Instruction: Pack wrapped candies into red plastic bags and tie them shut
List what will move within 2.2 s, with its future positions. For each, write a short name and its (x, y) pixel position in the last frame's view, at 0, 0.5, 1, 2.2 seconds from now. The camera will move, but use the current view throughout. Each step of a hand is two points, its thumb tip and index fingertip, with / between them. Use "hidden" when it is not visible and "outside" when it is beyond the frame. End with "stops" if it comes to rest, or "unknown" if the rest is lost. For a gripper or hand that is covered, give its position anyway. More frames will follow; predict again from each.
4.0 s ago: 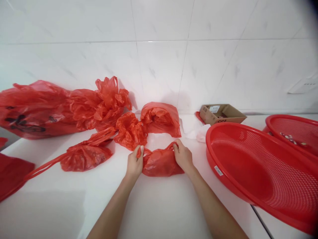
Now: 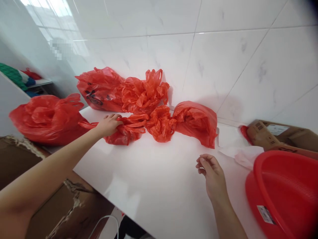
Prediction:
empty crumpled red plastic bag: (162, 127) (162, 127) (176, 139) (180, 144)
left hand: (117, 129)/(123, 126) (132, 126)/(136, 120) (177, 146)/(176, 148) (157, 137)/(153, 136)
right hand: (201, 158)/(201, 158) (196, 158)/(196, 159) (198, 157)/(197, 156) (220, 157)/(214, 158)

